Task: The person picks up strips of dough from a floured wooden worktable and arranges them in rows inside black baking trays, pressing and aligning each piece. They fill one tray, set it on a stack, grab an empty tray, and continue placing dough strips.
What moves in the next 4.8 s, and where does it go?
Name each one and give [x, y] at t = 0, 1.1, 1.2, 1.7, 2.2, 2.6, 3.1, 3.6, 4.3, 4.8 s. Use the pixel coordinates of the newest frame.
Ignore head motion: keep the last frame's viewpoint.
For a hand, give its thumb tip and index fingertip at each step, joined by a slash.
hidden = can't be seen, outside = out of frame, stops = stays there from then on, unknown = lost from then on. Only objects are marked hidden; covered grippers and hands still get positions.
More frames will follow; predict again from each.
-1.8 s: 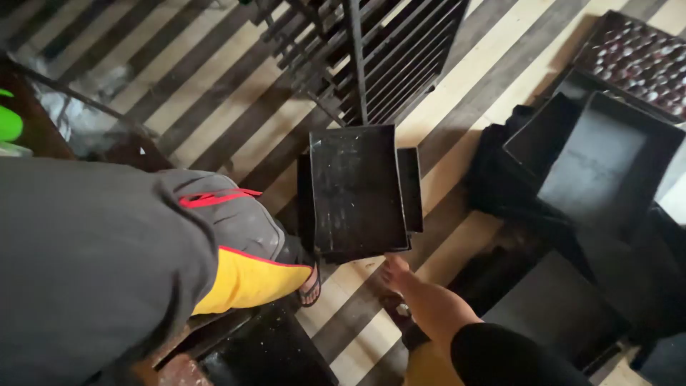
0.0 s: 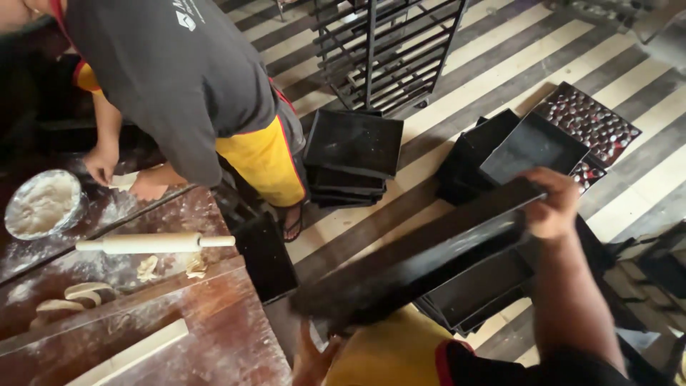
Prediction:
black baking tray: [418, 257] [239, 372] [233, 385] outside outside outside outside outside stops
stack of dough strips: [155, 343] [155, 343] [155, 343] [155, 343] [155, 343] [143, 347] [223, 318] [225, 322] [196, 367] [225, 358]
left hand: [333, 337]/[317, 323] outside outside outside outside outside outside outside [221, 346]/[212, 369] [241, 340]/[243, 358]
right hand: [527, 198]/[522, 181] [286, 286]/[284, 285] [275, 297]/[275, 294] [276, 317]/[277, 311] [164, 346]/[148, 325] [168, 343]/[148, 328] [216, 324]/[185, 313] [210, 326]/[195, 325] [180, 379]/outside [202, 369]/[196, 379]

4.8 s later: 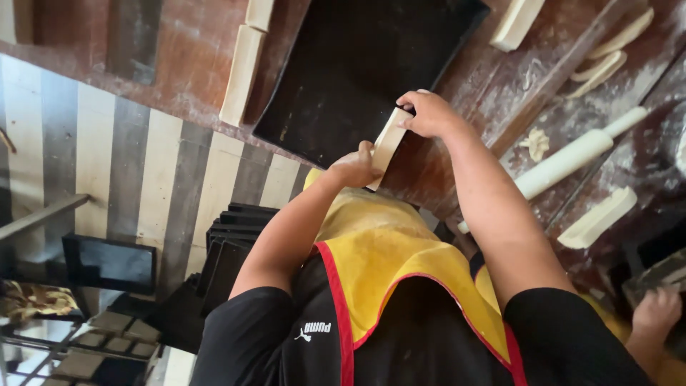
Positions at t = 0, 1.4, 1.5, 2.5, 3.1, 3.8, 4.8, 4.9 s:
dough strip: hidden [424, 70] [434, 45] [445, 48] stops
dough strip: hidden hidden hidden hidden [399, 113] [400, 25] stops
dough strip: hidden hidden hidden hidden hidden [366, 48] [378, 14] [379, 16]
left hand: [383, 172]/[370, 149] [403, 72]/[402, 50] [424, 64]/[421, 33] [430, 55]/[421, 18] [401, 37]/[387, 13] [367, 70]/[357, 37] [376, 36]/outside [378, 35]/outside
right hand: [401, 126]/[400, 107] [436, 67]/[452, 52] [444, 68]/[464, 53] [407, 116]/[416, 101] [393, 105]/[397, 98] [394, 102]/[397, 92] [398, 102]/[409, 82] [408, 115]/[413, 100]

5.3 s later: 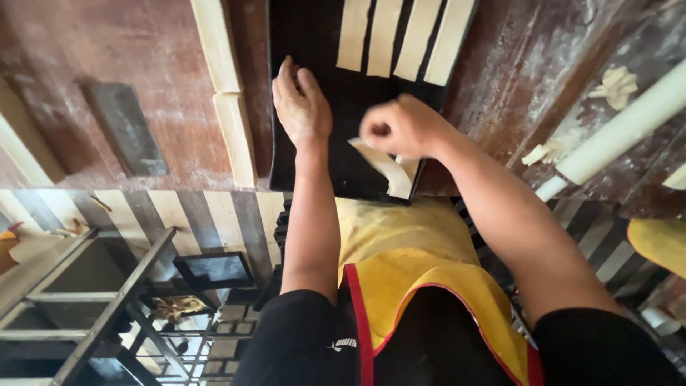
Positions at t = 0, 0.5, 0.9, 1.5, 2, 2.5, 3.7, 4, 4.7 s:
dough strip: [381, 164] [318, 10] [323, 21] [320, 31] [324, 3] [305, 44] stops
dough strip: hidden hidden [395, 150] [287, 39] [282, 18] [268, 47] stops
dough strip: hidden hidden hidden hidden hidden [408, 145] [374, 170] [365, 177] [365, 177]
dough strip: hidden hidden hidden hidden hidden hidden [369, 160] [355, 129] [347, 165]
left hand: [312, 73]/[289, 55] [315, 29]/[291, 0] [323, 62]/[292, 31] [318, 91]/[288, 83] [346, 26]/outside [357, 109]/[328, 69] [381, 192]/[365, 153] [362, 167]/[332, 141] [346, 164]/[318, 137]
right hand: [369, 130]/[370, 125] [415, 131]/[415, 114] [388, 118]/[390, 118] [384, 86]/[389, 68] [418, 127]/[416, 110] [415, 142]/[417, 136] [384, 152]/[384, 140] [416, 131]/[418, 123] [395, 113]/[398, 93]

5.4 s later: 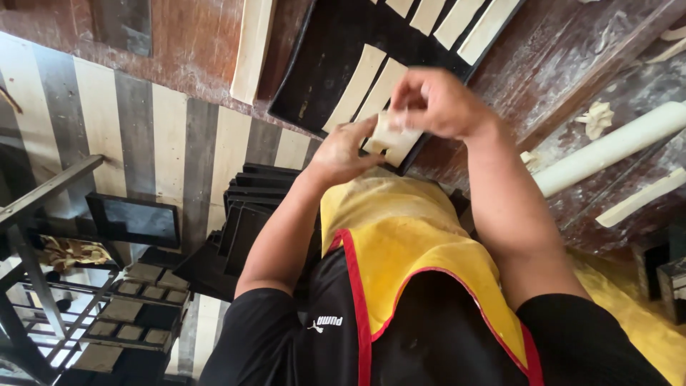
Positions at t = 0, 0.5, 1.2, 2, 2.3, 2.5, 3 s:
dough strip: [390, 129] [340, 44] [332, 59] [323, 77] stops
dough strip: hidden hidden [333, 66] [302, 53] stops
left hand: [375, 153]/[369, 106] [335, 91]/[321, 54] [327, 117]/[319, 93] [300, 99]/[294, 96] [314, 117]/[295, 96] [316, 126]/[295, 105] [380, 104]/[393, 89]
right hand: [394, 124]/[397, 110] [435, 103]/[443, 90] [348, 51]/[354, 30] [314, 59]/[320, 10] [323, 70]/[332, 23] [341, 74]/[352, 27] [460, 157]/[482, 139]

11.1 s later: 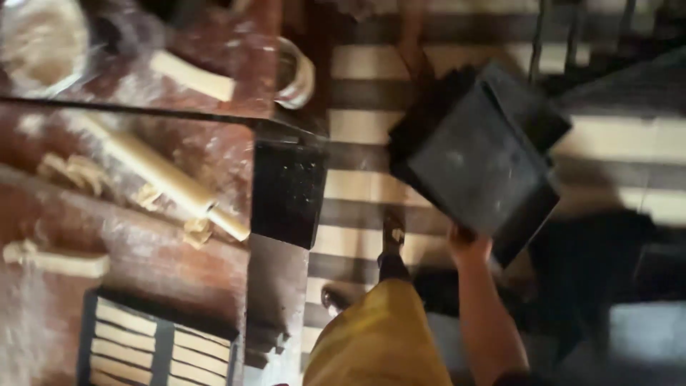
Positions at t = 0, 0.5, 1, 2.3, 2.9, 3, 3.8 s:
black baking tray: [161, 348] [161, 348] [161, 348] [160, 197] [143, 174] [145, 171] [153, 162]
black baking tray: [477, 166] [315, 252] outside outside [127, 375] [137, 363] [131, 352]
left hand: [295, 364]/[290, 358] [247, 376]/[251, 356] outside outside [218, 371]/[221, 360] [231, 357]/[235, 348] [198, 242]/[192, 239]
right hand: [482, 223]/[474, 214] [374, 294]/[362, 283] [219, 368]/[235, 357] [264, 207]/[256, 198] [235, 182]/[231, 169] [235, 180]/[231, 169] [262, 167]/[268, 169]

